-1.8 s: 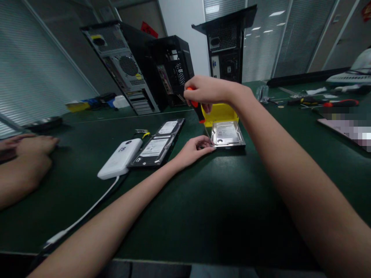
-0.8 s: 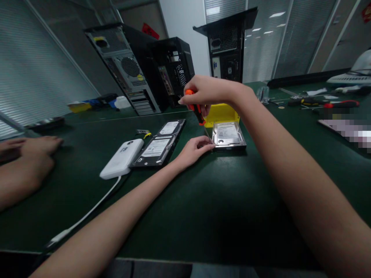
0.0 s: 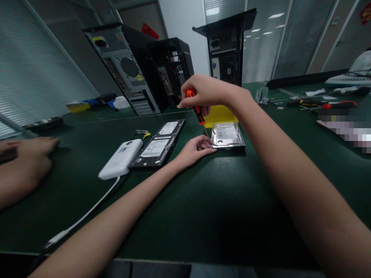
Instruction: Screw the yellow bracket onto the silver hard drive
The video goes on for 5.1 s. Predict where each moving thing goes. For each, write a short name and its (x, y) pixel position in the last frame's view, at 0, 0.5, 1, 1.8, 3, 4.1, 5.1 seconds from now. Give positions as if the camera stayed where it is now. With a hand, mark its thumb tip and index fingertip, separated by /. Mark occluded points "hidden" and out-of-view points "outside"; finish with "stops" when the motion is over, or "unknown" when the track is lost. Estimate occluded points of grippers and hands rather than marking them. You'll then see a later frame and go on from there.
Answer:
orange and black screwdriver: (199, 117) (201, 117) (202, 115) (205, 115) (206, 120) (204, 117) (203, 119)
right hand: (182, 108)/(189, 108) (189, 99)/(192, 108) (184, 101)/(196, 108) (189, 103)/(195, 106) (193, 107)/(201, 109) (194, 102)/(200, 108) (189, 100)/(195, 107)

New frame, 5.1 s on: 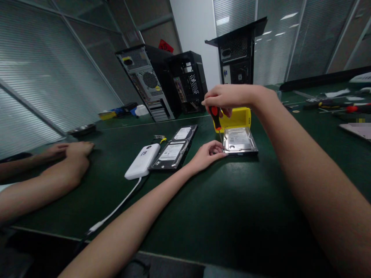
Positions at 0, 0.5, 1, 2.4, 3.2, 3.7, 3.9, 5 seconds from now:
right hand: (205, 107)/(209, 113) (201, 109)/(212, 115) (202, 108)/(209, 114) (197, 111)/(206, 117) (197, 105)/(205, 111) (202, 104)/(205, 113) (206, 107)/(202, 113) (209, 104)/(207, 114)

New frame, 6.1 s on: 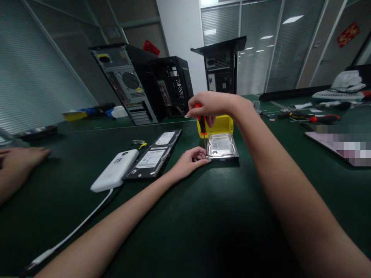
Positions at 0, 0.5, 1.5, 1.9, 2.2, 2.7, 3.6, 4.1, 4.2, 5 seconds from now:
right hand: (188, 118)/(194, 120) (198, 116)/(194, 118) (185, 109)/(197, 120) (188, 114)/(192, 121) (184, 116)/(192, 124) (186, 115)/(200, 118) (185, 101)/(196, 117) (181, 110)/(190, 125) (180, 111)/(190, 125) (195, 120)/(192, 119)

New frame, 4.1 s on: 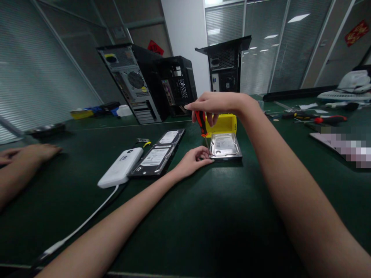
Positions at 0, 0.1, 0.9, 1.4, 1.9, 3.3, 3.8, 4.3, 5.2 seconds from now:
right hand: (186, 109)/(194, 123) (185, 110)/(194, 124) (199, 119)/(196, 118) (192, 121)/(201, 121) (193, 117)/(201, 120) (189, 116)/(198, 121) (189, 118)/(191, 120) (191, 114)/(193, 120) (185, 118)/(195, 123)

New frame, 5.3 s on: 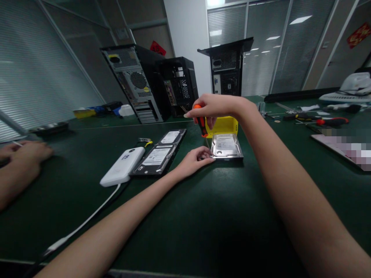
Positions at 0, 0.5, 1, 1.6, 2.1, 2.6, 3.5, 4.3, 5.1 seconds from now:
orange and black screwdriver: (203, 130) (203, 130) (203, 130) (204, 129) (216, 103) (248, 145) hidden hidden hidden
right hand: (187, 118)/(197, 123) (187, 118)/(197, 123) (185, 119)/(201, 122) (188, 116)/(204, 119) (213, 74)/(223, 94) (239, 135)/(245, 139) (213, 133)/(212, 133) (217, 132)/(216, 133) (214, 132)/(212, 133)

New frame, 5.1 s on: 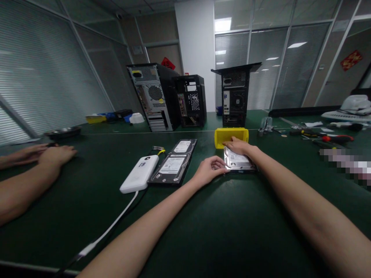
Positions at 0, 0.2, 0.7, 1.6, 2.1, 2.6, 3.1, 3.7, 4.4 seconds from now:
right hand: (226, 143)/(223, 143) (226, 143)/(224, 145) (225, 144)/(227, 147) (232, 137)/(231, 138) (254, 159)/(250, 156) (256, 160)/(252, 157) (257, 161)/(254, 157) (259, 163)/(254, 160) (253, 150)/(255, 153)

